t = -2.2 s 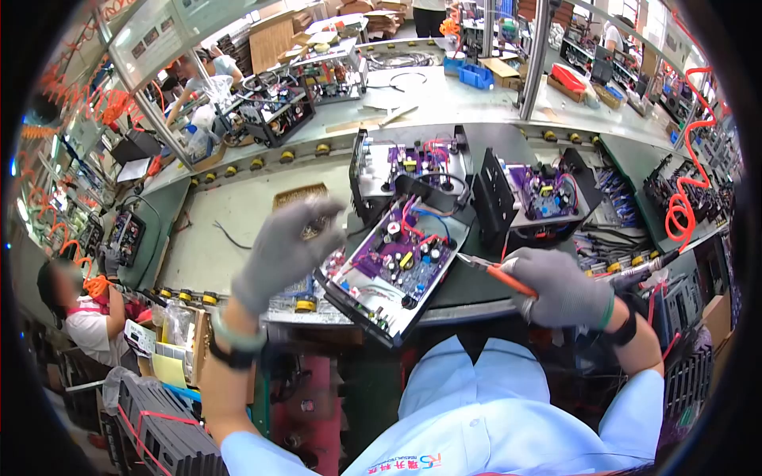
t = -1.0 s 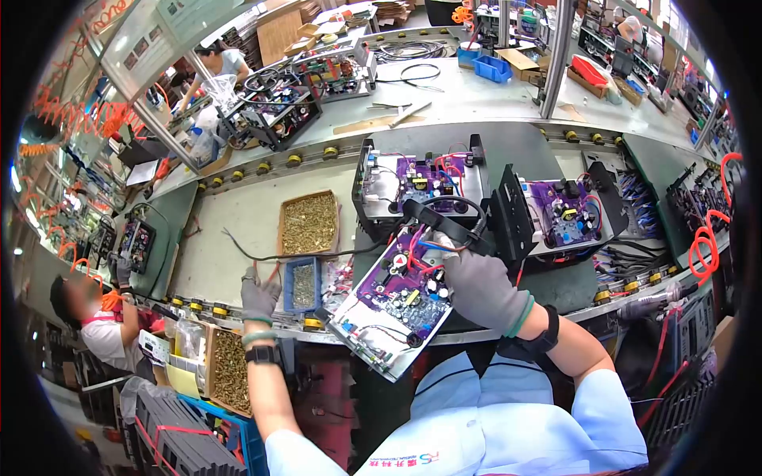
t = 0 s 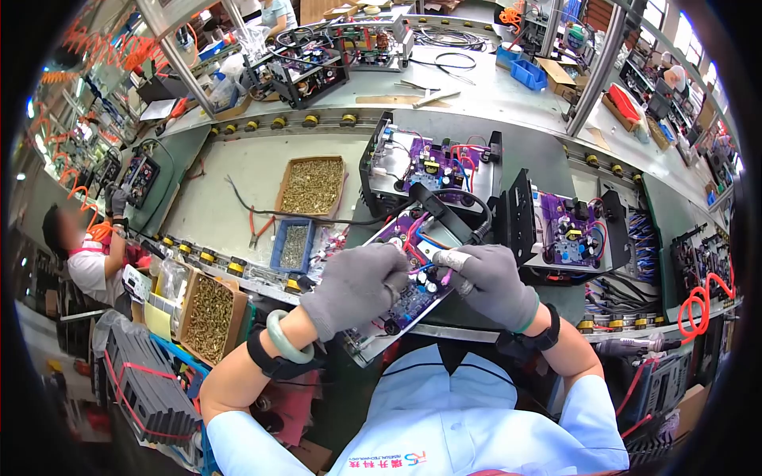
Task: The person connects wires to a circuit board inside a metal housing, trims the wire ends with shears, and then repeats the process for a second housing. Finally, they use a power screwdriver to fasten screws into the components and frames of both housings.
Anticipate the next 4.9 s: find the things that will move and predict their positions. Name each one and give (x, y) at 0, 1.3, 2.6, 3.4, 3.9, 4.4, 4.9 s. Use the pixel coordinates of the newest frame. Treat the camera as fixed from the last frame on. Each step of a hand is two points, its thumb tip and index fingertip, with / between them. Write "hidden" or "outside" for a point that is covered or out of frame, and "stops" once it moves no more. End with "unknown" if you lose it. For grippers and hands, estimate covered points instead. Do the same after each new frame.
metal housing with purple circuit board and power cord: (399, 283) (376, 287) (373, 283) (373, 280) (393, 283) (398, 284) (402, 282)
left hand: (405, 279)/(402, 270) (338, 276)/(320, 243) (330, 283)/(327, 265) (326, 279)/(330, 267) (397, 286)/(394, 264) (424, 279)/(413, 277) (437, 270)/(427, 267)
right hand: (443, 276)/(438, 260) (432, 275)/(431, 270) (425, 265)/(424, 259) (427, 267)/(424, 259) (426, 281)/(423, 257) (432, 267)/(428, 257) (449, 265)/(441, 253)

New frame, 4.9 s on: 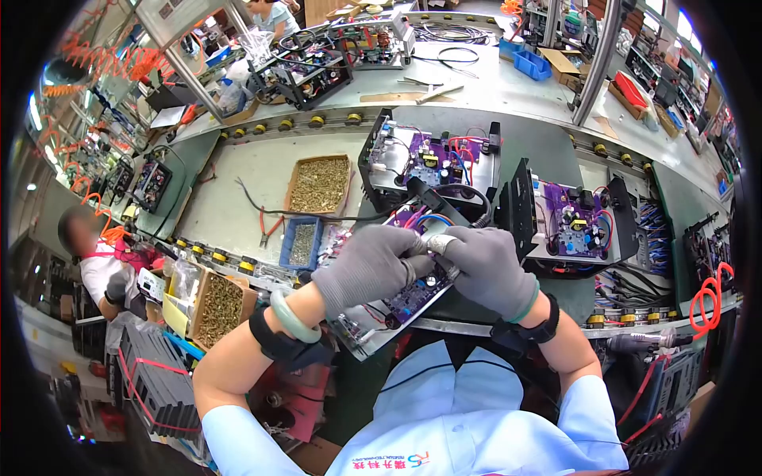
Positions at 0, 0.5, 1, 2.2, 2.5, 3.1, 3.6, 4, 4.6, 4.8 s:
metal housing with purple circuit board and power cord: (396, 274) (388, 279) (373, 271) (375, 264) (375, 264) (374, 263) (372, 261) (373, 263) (377, 270) (385, 275)
left hand: (431, 261)/(422, 258) (408, 258)/(403, 237) (321, 270)/(307, 246) (314, 269)/(308, 243) (307, 266)/(307, 241) (302, 267)/(306, 241) (299, 262)/(310, 241) (306, 264)/(312, 242) (313, 264)/(317, 242) (315, 264)/(321, 242)
right hand: (445, 256)/(436, 244) (441, 252)/(445, 249) (427, 238)/(429, 237) (433, 245)/(420, 236) (434, 247)/(418, 234) (429, 241)/(424, 235) (422, 249)/(421, 239) (421, 245)/(419, 236) (421, 244)/(425, 238) (422, 244)/(426, 238)

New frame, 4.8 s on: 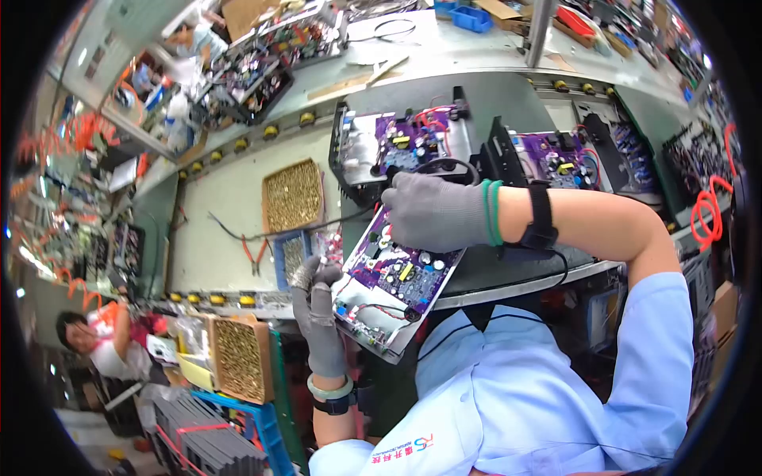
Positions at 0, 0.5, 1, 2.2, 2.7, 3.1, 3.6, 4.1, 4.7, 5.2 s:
metal housing with purple circuit board and power cord: (393, 274) (417, 269) (413, 278) (210, 243) (206, 246) (129, 229) stops
metal housing with purple circuit board: (401, 143) (401, 143) (401, 143) (401, 143) (401, 143) (400, 146) (408, 206) (394, 206) (400, 208) (414, 206)
left hand: (319, 286)/(316, 260) (321, 276)/(330, 253) (348, 249)/(359, 253) (191, 259)/(193, 250) (184, 258)/(188, 261) (361, 201)/(350, 183) (374, 252)/(350, 234) (366, 257)/(351, 247) (368, 262)/(357, 255) (379, 252)/(364, 243)
right hand: (419, 232)/(421, 224) (416, 233)/(422, 227) (494, 202)/(488, 192) (470, 263)/(463, 251) (471, 269)/(460, 255) (476, 280)/(463, 267) (532, 253)/(534, 243) (526, 227)/(525, 217) (531, 236)/(529, 217) (609, 183)/(608, 184)

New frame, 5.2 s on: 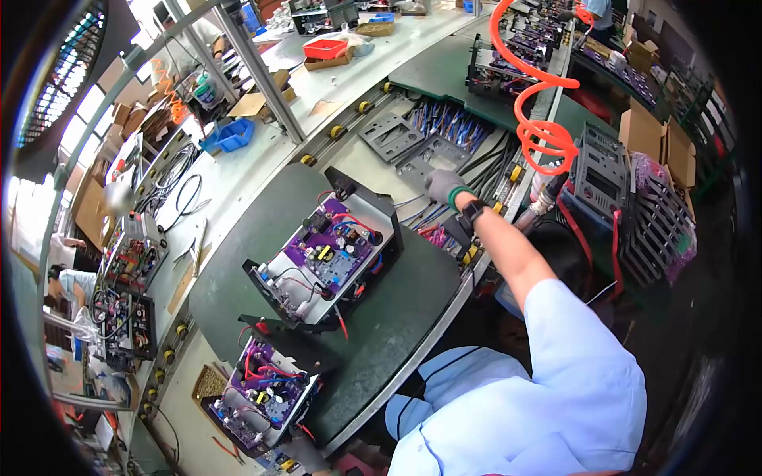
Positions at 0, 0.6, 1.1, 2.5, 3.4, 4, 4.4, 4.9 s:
metal housing with purple circuit board: (264, 395) (264, 390) (268, 384) (245, 398) stops
short red wire with pink connector sleeves: hidden hidden hidden (227, 410) (248, 281) (268, 232) (287, 250) (283, 257)
left hand: (290, 414)/(278, 413) (292, 420)/(286, 417) (308, 408)/(289, 409) (224, 409)/(227, 405) (252, 298)/(252, 289) (276, 248)/(276, 248) (306, 268)/(306, 265) (309, 268)/(309, 268)
right hand: (433, 186)/(433, 185) (459, 196)/(454, 190) (374, 142)/(368, 136) (374, 163)/(372, 159) (286, 336)/(280, 328) (303, 231)/(304, 227) (311, 242)/(309, 237) (324, 249)/(323, 245)

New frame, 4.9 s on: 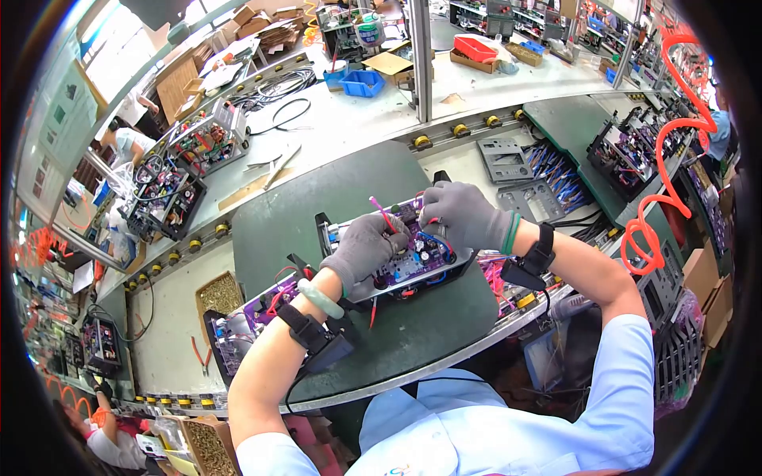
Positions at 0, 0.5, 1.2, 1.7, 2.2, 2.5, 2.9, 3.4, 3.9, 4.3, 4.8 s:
short red wire with pink connector sleeves: (385, 218) (387, 218) (404, 222) (394, 201) (404, 203) (416, 194) (418, 198) (453, 197) (428, 194) stops
left hand: (404, 240)/(402, 240) (402, 241)/(402, 238) (401, 238)/(400, 239) (407, 219)/(400, 221) (415, 220)/(409, 221) (418, 224)/(408, 225) (409, 234)/(412, 224) (458, 208)/(453, 204) (429, 207)/(421, 205) stops
right hand: (430, 231)/(431, 228) (430, 229)/(429, 225) (432, 228)/(424, 224) (425, 210)/(425, 201) (425, 210)/(427, 202) (426, 209)/(426, 201) (428, 204)/(431, 198) (471, 205)/(472, 191) (458, 204)/(453, 181) stops

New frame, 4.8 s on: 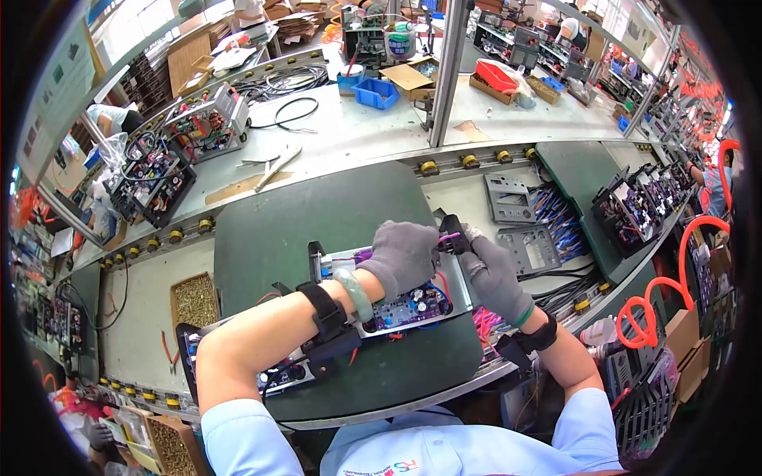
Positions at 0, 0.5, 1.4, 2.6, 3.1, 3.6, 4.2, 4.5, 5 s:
short red wire with pink connector sleeves: (441, 240) (443, 242) (436, 238) (439, 239) (443, 244) (427, 249) stops
black power cord with blue and brown leads: hidden hidden hidden hidden hidden (557, 277) (571, 241) (338, 373) (298, 378)
left hand: (431, 254)/(424, 251) (436, 253)/(429, 250) (435, 257)/(426, 257) (427, 257)/(432, 253) (440, 250)/(439, 249) (400, 332)/(418, 290) (287, 421)/(283, 406) (306, 410)/(296, 392) (327, 385)/(312, 389)
right hand: (467, 254)/(461, 230) (467, 254)/(459, 232) (465, 257)/(469, 229) (467, 254)/(466, 229) (467, 258)/(469, 229) (521, 269)/(517, 271) (563, 252)/(557, 247) (367, 372)/(358, 351) (332, 381)/(317, 365)

